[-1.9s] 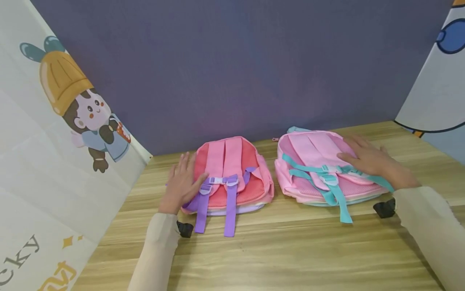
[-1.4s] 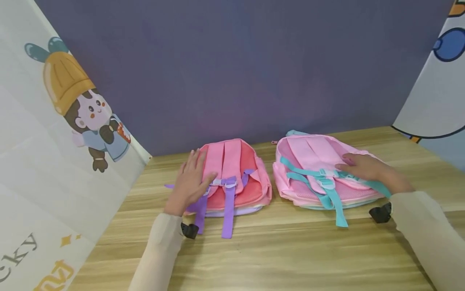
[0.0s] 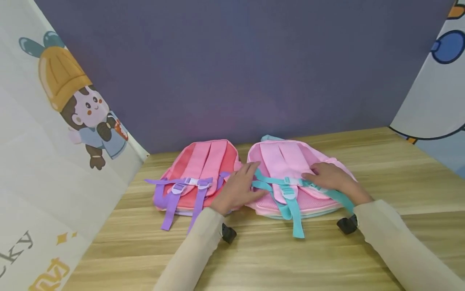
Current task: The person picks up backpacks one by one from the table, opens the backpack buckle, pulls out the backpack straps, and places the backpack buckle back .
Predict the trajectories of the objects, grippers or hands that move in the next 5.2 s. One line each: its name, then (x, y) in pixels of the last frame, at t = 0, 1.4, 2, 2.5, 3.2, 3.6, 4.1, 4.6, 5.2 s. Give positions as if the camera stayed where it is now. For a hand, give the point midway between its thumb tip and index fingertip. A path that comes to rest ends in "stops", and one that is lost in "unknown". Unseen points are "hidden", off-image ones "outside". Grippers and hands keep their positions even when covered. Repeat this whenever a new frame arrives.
coral pink backpack with purple straps: (199, 178) (184, 179) stops
light pink backpack with teal straps: (295, 179) (278, 183) stops
left hand: (266, 177) (250, 185) (251, 180) (261, 172) (270, 184) stops
right hand: (309, 175) (295, 179) (288, 171) (273, 184) stops

